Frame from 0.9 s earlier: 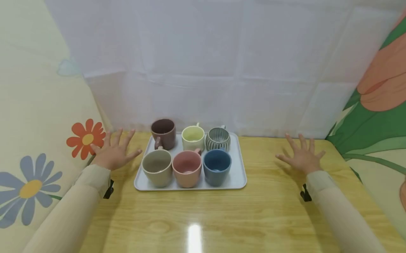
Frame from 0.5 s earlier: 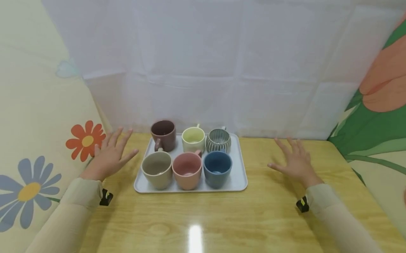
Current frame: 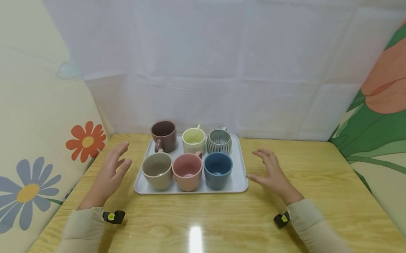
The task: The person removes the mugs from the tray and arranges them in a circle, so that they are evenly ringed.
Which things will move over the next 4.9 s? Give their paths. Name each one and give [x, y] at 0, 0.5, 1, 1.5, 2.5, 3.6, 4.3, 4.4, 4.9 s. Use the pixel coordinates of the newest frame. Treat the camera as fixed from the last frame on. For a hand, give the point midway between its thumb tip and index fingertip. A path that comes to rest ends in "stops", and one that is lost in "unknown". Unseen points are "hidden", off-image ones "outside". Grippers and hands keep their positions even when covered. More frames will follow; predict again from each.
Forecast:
blue mug: [218, 170] [218, 170] [218, 170] [218, 171] [219, 170] [244, 155] [262, 148] [265, 148] [283, 142]
left hand: [120, 150] [123, 162] [127, 167] stops
right hand: [237, 163] [219, 168] [210, 170] [208, 170] [209, 170] [233, 156] [251, 150] [254, 149] [271, 142]

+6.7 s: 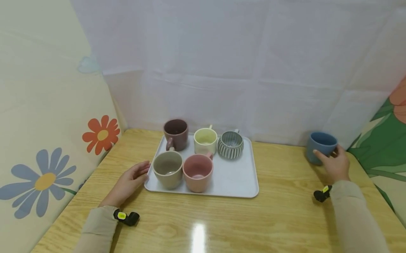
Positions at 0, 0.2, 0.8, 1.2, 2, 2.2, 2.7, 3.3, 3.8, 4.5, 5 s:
right hand: [309, 145] [310, 146] [313, 149] [304, 153] [246, 154] [234, 156] [205, 167] [192, 170] [190, 171] [190, 171] [195, 169]

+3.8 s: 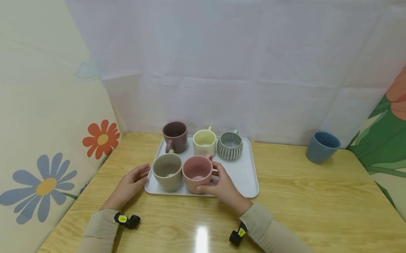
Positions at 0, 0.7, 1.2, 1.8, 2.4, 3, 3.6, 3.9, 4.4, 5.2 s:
pink mug: [197, 174] [199, 174] [204, 173] [214, 165] [232, 152] [255, 141] [274, 141] [277, 143] [284, 145] [291, 147]
right hand: [190, 172] [189, 172] [194, 171] [205, 165] [222, 153] [244, 142] [262, 139] [265, 142] [272, 143] [281, 145]

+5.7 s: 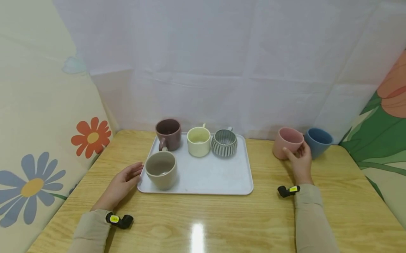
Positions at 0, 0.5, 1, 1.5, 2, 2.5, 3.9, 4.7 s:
right hand: [278, 142] [282, 144] [287, 144] [287, 139] [262, 136] [234, 143] [217, 140] [216, 145]

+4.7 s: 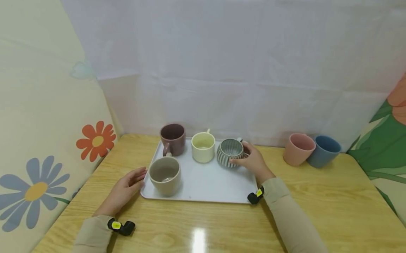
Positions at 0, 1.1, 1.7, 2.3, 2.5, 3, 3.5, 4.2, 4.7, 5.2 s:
gray and white striped mug: [230, 153] [237, 164] [252, 163] [274, 167] [278, 168] [292, 174] [311, 176] [327, 178] [333, 177] [336, 176]
right hand: [220, 150] [229, 161] [243, 159] [265, 162] [270, 164] [283, 169] [302, 171] [319, 173] [324, 175] [324, 174]

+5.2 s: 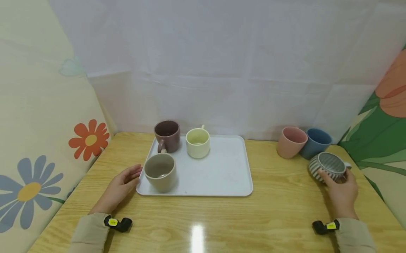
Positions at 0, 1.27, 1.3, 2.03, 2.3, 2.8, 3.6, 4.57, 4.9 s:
right hand: [316, 166] [326, 166] [325, 166] [277, 163] [260, 158] [229, 151] [198, 144] [187, 143] [187, 143]

